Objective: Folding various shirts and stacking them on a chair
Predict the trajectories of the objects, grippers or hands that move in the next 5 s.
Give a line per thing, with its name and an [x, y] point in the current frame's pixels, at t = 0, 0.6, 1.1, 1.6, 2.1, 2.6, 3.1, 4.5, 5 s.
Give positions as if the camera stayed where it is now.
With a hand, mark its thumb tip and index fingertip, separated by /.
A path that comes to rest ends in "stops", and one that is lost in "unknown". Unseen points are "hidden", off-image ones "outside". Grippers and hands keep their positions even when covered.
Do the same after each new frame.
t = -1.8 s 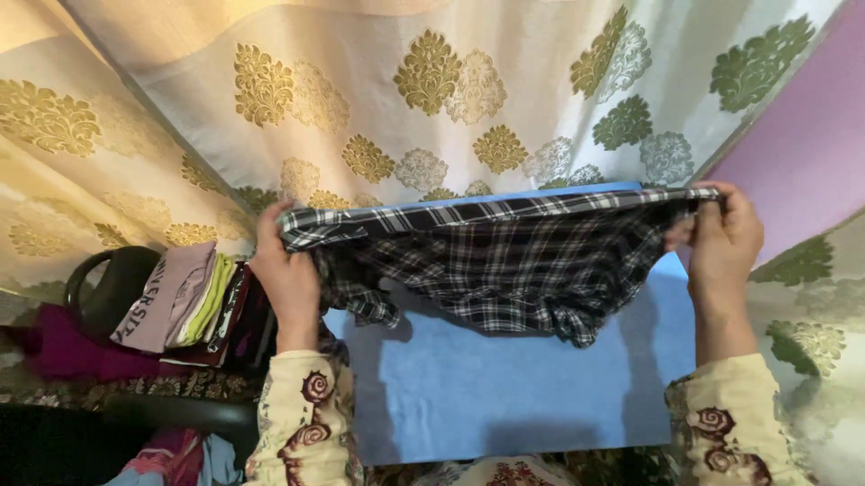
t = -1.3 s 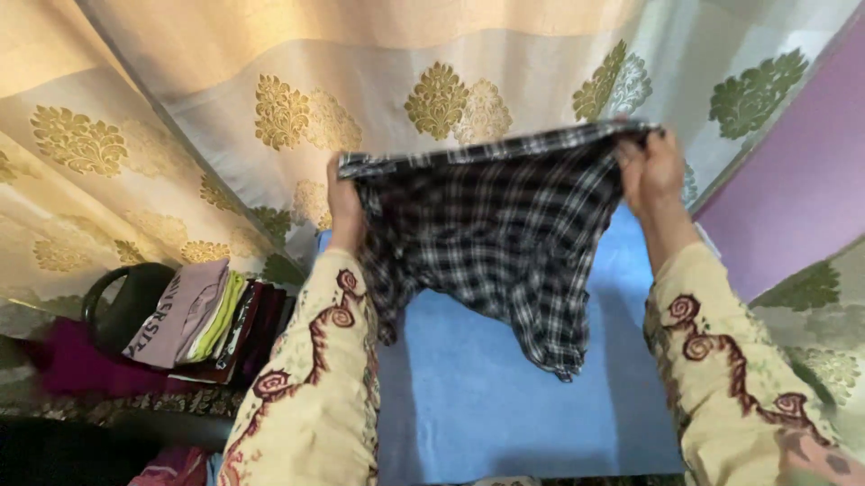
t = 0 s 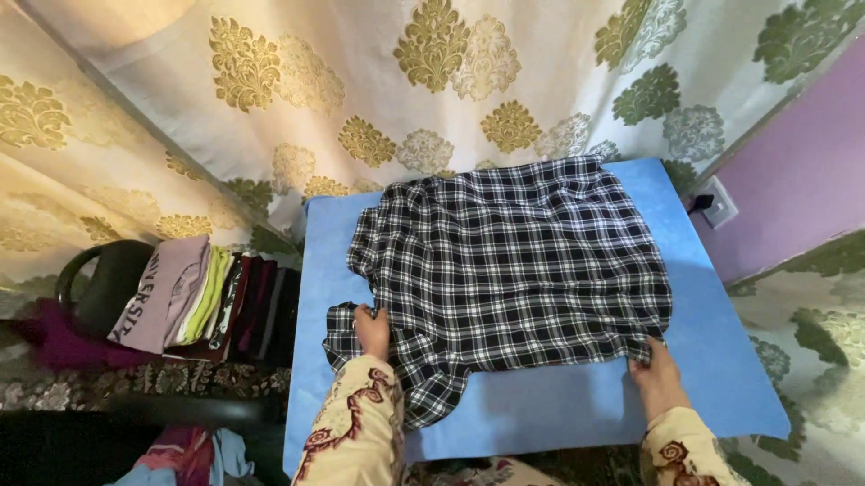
black and white plaid shirt: [507, 270] [515, 268] [517, 289] [524, 306] [522, 305] [516, 273] stops
left hand: [383, 310]/[363, 308] [359, 324]/[365, 329] [410, 368]/[380, 366] [405, 414]/[393, 433] [405, 394]/[398, 416] [408, 326]/[399, 306] [392, 368]/[388, 359] [427, 315]/[422, 316] [413, 332]/[411, 332]
right hand: [651, 333]/[651, 349] [702, 353]/[702, 355] [696, 386]/[694, 389] [737, 401]/[747, 417] [708, 399]/[718, 396] [671, 301]/[682, 306] [619, 326]/[625, 319] [644, 265]/[645, 260] [669, 286]/[684, 277]

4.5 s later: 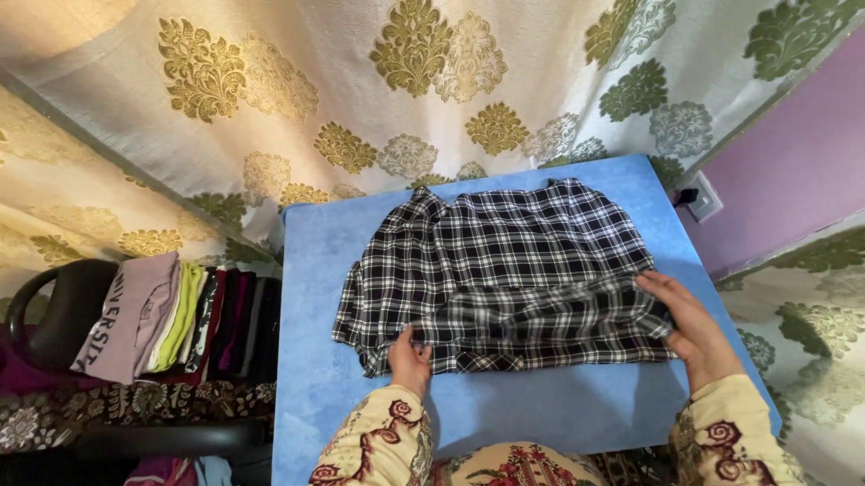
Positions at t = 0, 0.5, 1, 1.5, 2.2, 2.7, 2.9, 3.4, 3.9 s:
black and white plaid shirt: [503, 279] [505, 278] [504, 279] [505, 281] [530, 324] [532, 328] stops
left hand: [415, 330]/[410, 330] [401, 349]/[399, 349] [409, 368]/[389, 366] [384, 349]/[380, 361] [396, 435]/[391, 435] [371, 387]/[346, 393] [336, 395]/[335, 408] [509, 411]/[519, 378] [479, 395]/[467, 363]
right hand: [639, 277]/[639, 270] [661, 291]/[676, 281] [679, 310]/[690, 302] [641, 329]/[645, 340] [709, 387]/[733, 395] [720, 388]/[737, 393] [726, 401]/[748, 410] [574, 388]/[572, 359] [643, 375]/[653, 344]

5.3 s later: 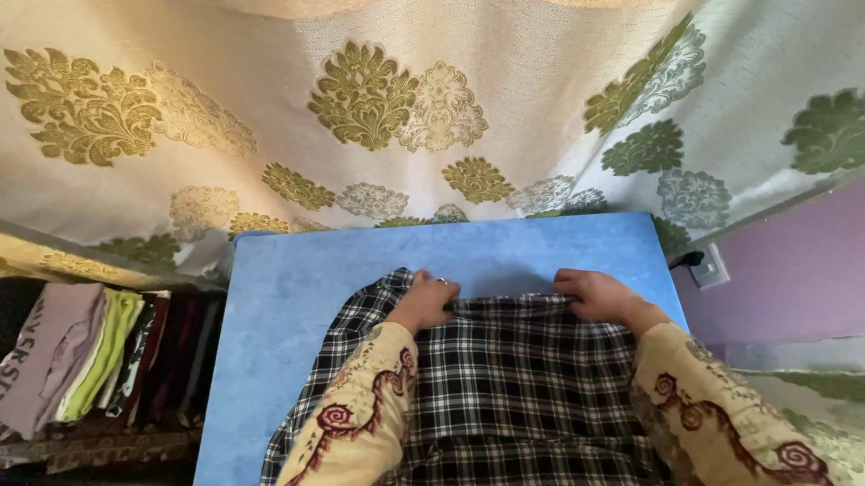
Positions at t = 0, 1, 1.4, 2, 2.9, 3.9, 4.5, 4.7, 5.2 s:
black and white plaid shirt: [493, 385] [508, 453] [499, 468] [480, 483] [485, 473] [481, 472] [483, 466] [485, 460] [483, 467]
left hand: [446, 312]/[456, 293] [393, 390]/[401, 375] [362, 390]/[341, 368] outside [402, 404]/[404, 402] [382, 435]/[381, 436] [383, 455]/[363, 466] [374, 463]/[352, 465] [353, 453]/[336, 444]
right hand: [571, 306]/[555, 298] [629, 355]/[621, 342] [663, 374]/[651, 357] [654, 485]/[632, 453] [651, 377]/[654, 374] [633, 411]/[632, 416] [654, 436]/[657, 450] [665, 454]/[660, 453] [545, 440]/[556, 409]

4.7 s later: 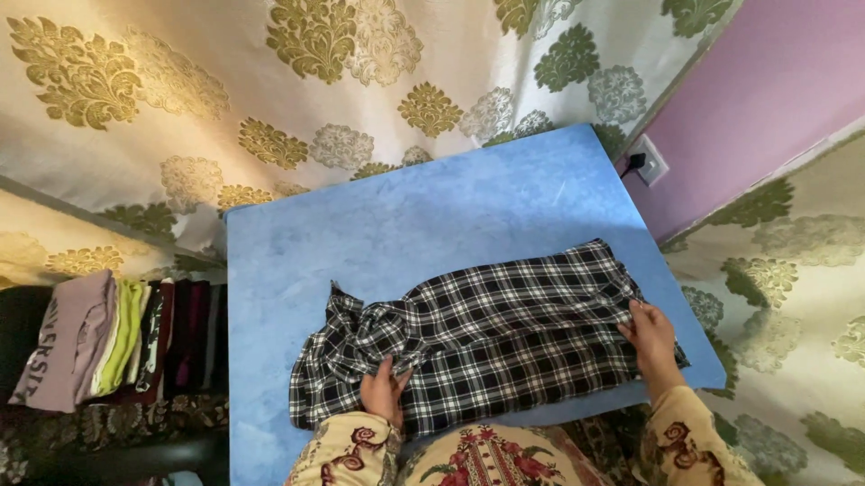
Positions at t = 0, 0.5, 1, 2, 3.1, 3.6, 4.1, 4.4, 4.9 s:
black and white plaid shirt: [484, 342] [483, 346] [480, 346] [456, 390] [465, 373] [478, 372] [502, 355] [494, 351] [478, 341]
left hand: [389, 357]/[372, 372] [370, 355]/[354, 350] [319, 360]/[314, 357] [399, 433]/[403, 407] [379, 379]/[390, 342] [332, 355]/[356, 341] [356, 314]/[358, 321] [355, 295]/[355, 312] [447, 364]/[439, 332]
right hand: [632, 302]/[629, 306] [531, 312]/[536, 287] [519, 321]/[525, 293] [365, 446]/[366, 386] [565, 377]/[520, 355] [639, 365]/[611, 336] [652, 295]/[640, 292] [642, 286]/[647, 283] [614, 272]/[621, 264]

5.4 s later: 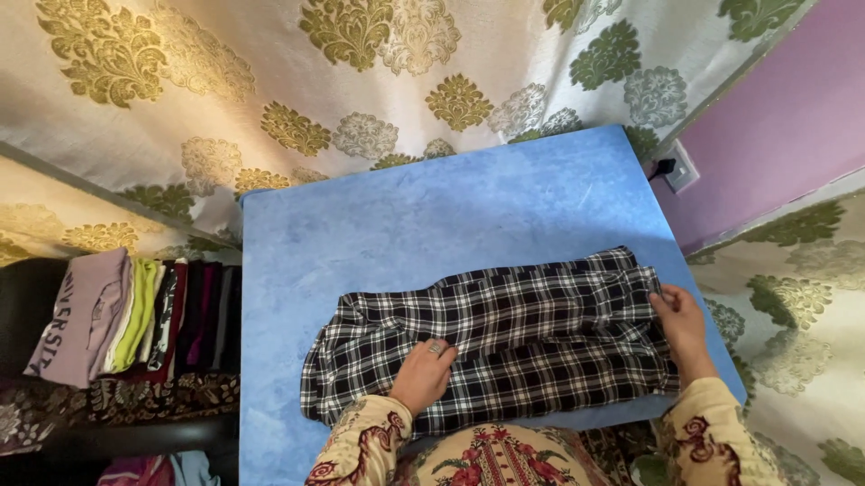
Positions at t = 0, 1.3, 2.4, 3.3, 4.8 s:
black and white plaid shirt: [489, 344] [449, 359] [434, 364] [427, 363] [464, 360]
left hand: [446, 367]/[456, 354] [342, 406]/[344, 392] [305, 366]/[311, 364] [309, 403]/[307, 410] [409, 444]/[413, 425]
right hand: [652, 297]/[659, 289] [532, 314]/[535, 293] [518, 382]/[513, 366] [523, 383]/[521, 366] [471, 388]/[481, 372]

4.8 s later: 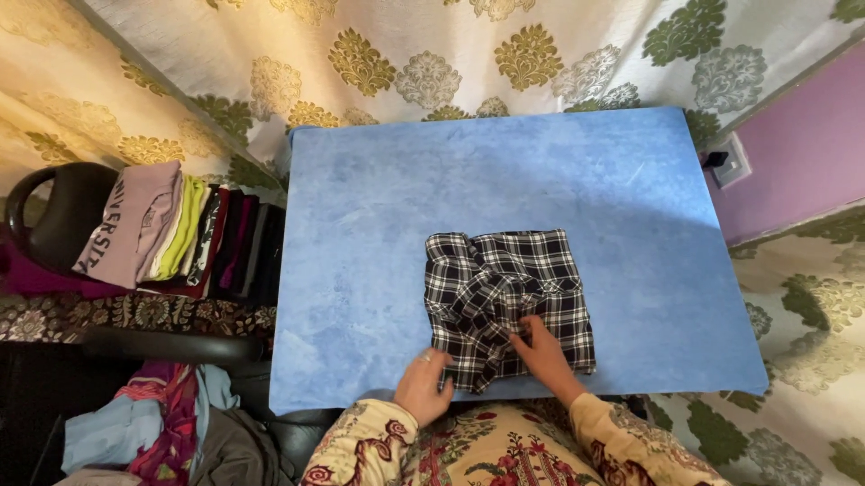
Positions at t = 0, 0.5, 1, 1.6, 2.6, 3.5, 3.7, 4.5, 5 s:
black and white plaid shirt: [507, 306] [512, 307] [514, 308] [510, 299] [504, 302] [514, 304] [519, 304] [535, 313] [538, 309]
left hand: [446, 375]/[451, 359] [459, 255]/[454, 239] [459, 239]/[456, 223] [448, 381]/[451, 355] [472, 358]/[463, 327] [456, 261]/[460, 242] [526, 249]/[528, 227] [583, 240]/[574, 236] [580, 259]/[568, 234]
right hand: [511, 333]/[521, 321] [545, 335]/[552, 319] [543, 337]/[544, 325] [486, 360]/[474, 354] [570, 307]/[579, 283] [591, 338]/[603, 326] [592, 359]/[587, 362] [612, 360]/[618, 378] [574, 341]/[595, 366]

